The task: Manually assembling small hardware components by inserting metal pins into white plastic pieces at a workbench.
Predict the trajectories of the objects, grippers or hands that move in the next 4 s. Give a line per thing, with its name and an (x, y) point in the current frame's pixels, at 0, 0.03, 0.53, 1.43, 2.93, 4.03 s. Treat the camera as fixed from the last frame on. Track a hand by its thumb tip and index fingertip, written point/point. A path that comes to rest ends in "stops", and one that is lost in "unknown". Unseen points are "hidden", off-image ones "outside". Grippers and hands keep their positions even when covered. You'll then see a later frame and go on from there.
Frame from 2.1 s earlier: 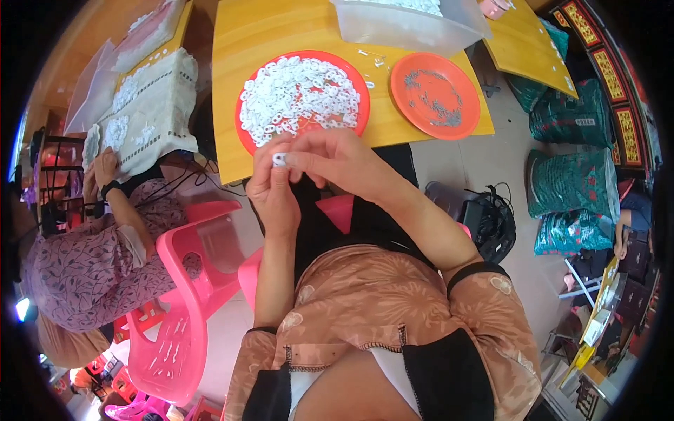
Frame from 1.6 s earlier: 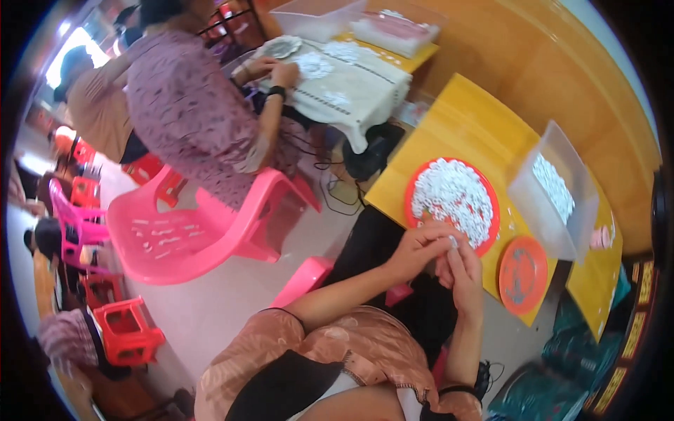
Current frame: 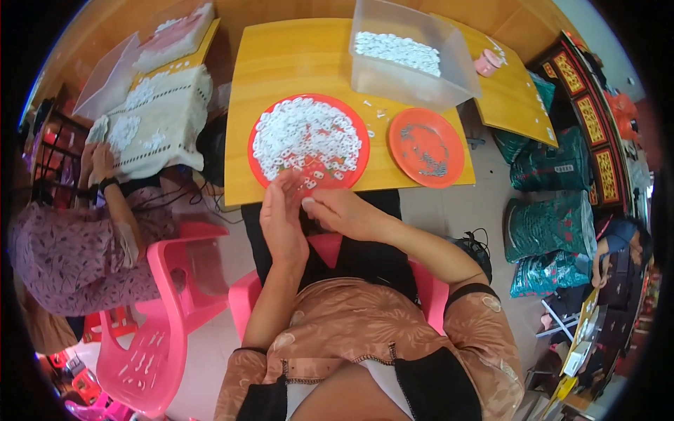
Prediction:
left hand: (279, 184)/(293, 170) (280, 185)/(292, 172) (292, 181)/(296, 171) (292, 183)/(295, 175) (330, 187)/(331, 196) (334, 169)/(332, 162)
right hand: (314, 195)/(318, 200) (316, 201)/(323, 207) (386, 96)/(382, 101) (339, 180)/(341, 170) (345, 196)/(343, 190) (360, 186)/(363, 181)

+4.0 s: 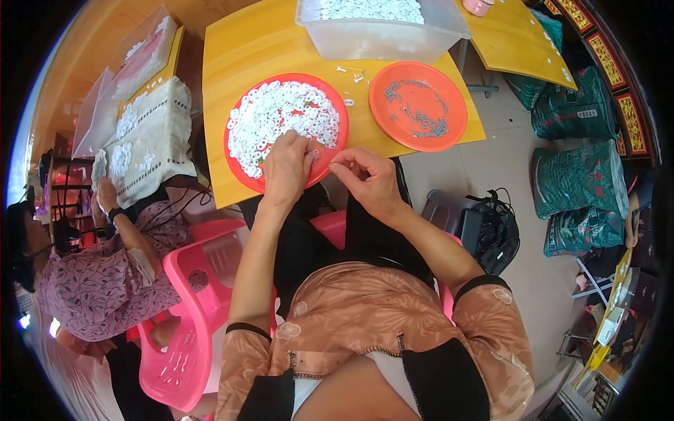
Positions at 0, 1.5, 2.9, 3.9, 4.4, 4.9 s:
small white plastic insert: hidden (281, 175) (279, 186) (276, 202) (264, 216) (259, 212)
left hand: (316, 153)/(312, 146) (278, 177)/(270, 154) (279, 186)/(278, 179) (273, 205)/(271, 197) (260, 220)/(257, 212) (255, 216)/(255, 205)
right hand: (339, 169)/(342, 162) (299, 173)/(297, 171) (292, 184)/(289, 180) (322, 106)/(323, 103) (313, 98)/(318, 95) (310, 114)/(313, 123)

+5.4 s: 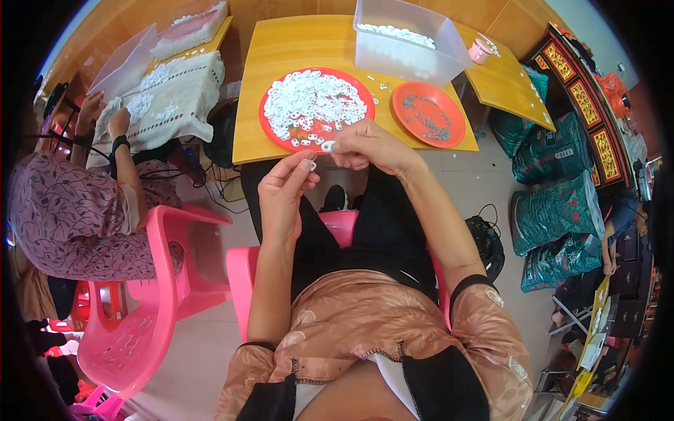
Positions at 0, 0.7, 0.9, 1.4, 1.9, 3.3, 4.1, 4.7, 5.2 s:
small white plastic insert: (312, 165) (337, 183) (330, 186) (343, 201) (343, 188) (332, 183) (333, 199) (328, 196) (324, 187)
white oval plastic shell: (327, 146) (341, 174) (332, 174) (339, 196) (355, 163) (337, 175) (333, 189) (329, 188) (327, 179)
left hand: (308, 163)/(311, 152) (333, 177)/(336, 168) (325, 178)/(333, 170) (340, 190)/(352, 181) (338, 185)/(343, 168) (330, 186)/(320, 159) (338, 198)/(338, 174) (338, 198)/(336, 174) (318, 184)/(325, 160)
right hand: (339, 145)/(343, 161) (353, 183)/(362, 187) (356, 183)/(357, 185) (353, 196)/(350, 189) (363, 164)/(355, 164) (352, 180)/(345, 164) (356, 193)/(375, 184) (348, 188)/(344, 200) (338, 201)/(344, 188)

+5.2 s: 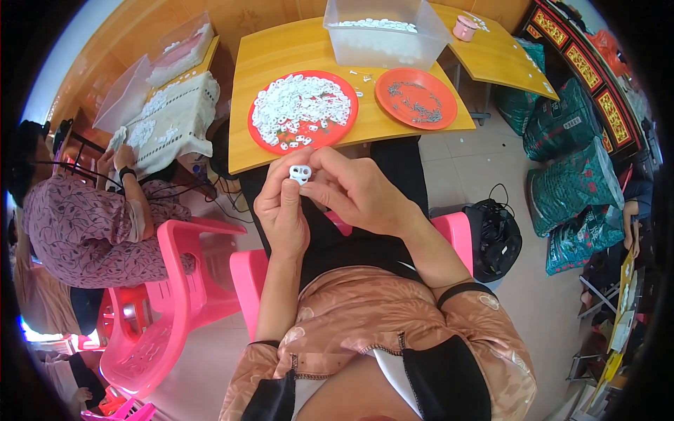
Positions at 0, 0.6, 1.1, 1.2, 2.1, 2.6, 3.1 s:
small white plastic insert: (299, 180) (307, 194) (300, 185) (299, 184) (296, 188) (297, 173) hidden
white oval plastic shell: (300, 172) (306, 187) (300, 178) (299, 178) (296, 181) (297, 168) (264, 100)
left hand: (292, 178)/(301, 154) (288, 190)/(315, 168) (281, 183)/(306, 158) (278, 183)/(305, 158) (280, 186)/(303, 164) (281, 175)/(300, 157) (263, 106)/(272, 107)
right hand: (310, 191)/(318, 178) (310, 198)/(320, 187) (305, 194)/(317, 183) (305, 193)/(316, 182) (301, 197)/(311, 184) (301, 181)/(309, 173) (319, 153)/(329, 154)

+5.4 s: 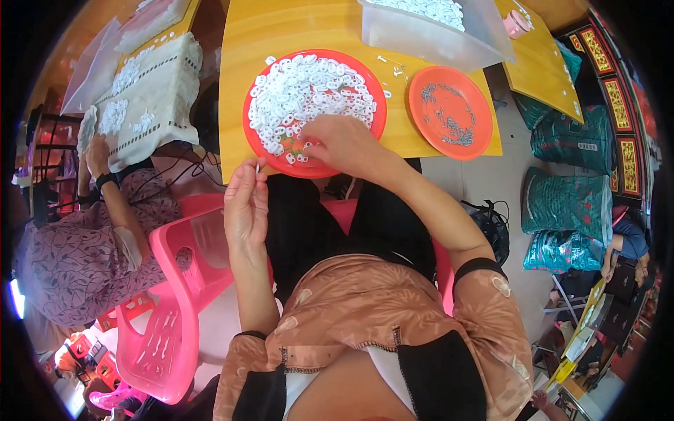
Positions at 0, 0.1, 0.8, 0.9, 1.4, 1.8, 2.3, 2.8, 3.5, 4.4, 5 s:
small white plastic insert: (258, 167) (261, 166) (289, 181) (292, 178) (294, 171) (297, 165) (285, 160) (293, 165) (295, 168) (308, 169) (308, 167)
left hand: (250, 171)/(253, 159) (253, 169)/(256, 157) (282, 179)/(285, 167) (289, 177)/(289, 165) (301, 168)/(295, 155) (301, 163)/(292, 146) (285, 165)/(283, 153) (294, 170)/(287, 153) (295, 171)/(287, 154) (308, 171)/(304, 161) (307, 171)/(306, 164)
right hand: (316, 148)/(317, 141) (304, 156)/(304, 149) (318, 163)/(316, 162) (320, 162)/(316, 157) (316, 157)/(317, 156) (317, 158)/(314, 157) (311, 158)/(308, 154) (311, 164)/(305, 155) (311, 163)/(309, 153) (326, 164)/(326, 163) (325, 146)/(322, 148)

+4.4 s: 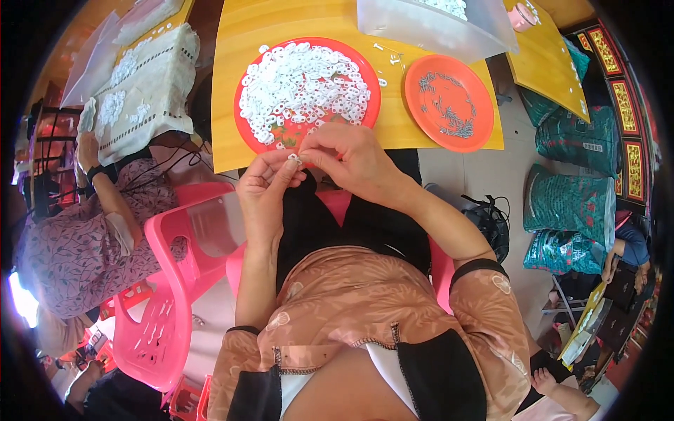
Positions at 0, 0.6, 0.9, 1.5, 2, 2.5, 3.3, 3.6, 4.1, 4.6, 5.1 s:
small white plastic insert: (295, 159) (296, 157) (290, 158) (286, 151) (289, 147) (295, 141) (288, 140) (291, 141) (290, 145) stops
white oval plastic shell: hidden hidden hidden hidden hidden (335, 103) (301, 126) (298, 130) (297, 130) (293, 136) (298, 137)
left hand: (295, 161)/(293, 150) (295, 161)/(294, 154) (288, 162)/(288, 155) (286, 154)/(286, 147) (287, 149)/(288, 144) (293, 145)/(294, 139) (286, 142)/(287, 136) (290, 144)/(289, 138) (290, 144)/(288, 140) (291, 147)/(286, 144) (296, 143)/(292, 118)
right hand: (313, 154)/(313, 152) (313, 135)/(311, 138) (321, 90)/(313, 86) (332, 83)/(330, 80) (335, 97)/(338, 97) (340, 101)/(333, 93) (314, 127)/(303, 114) (310, 131)/(302, 120) (312, 131)/(303, 121) (308, 137)/(301, 127) (312, 138)/(317, 128)

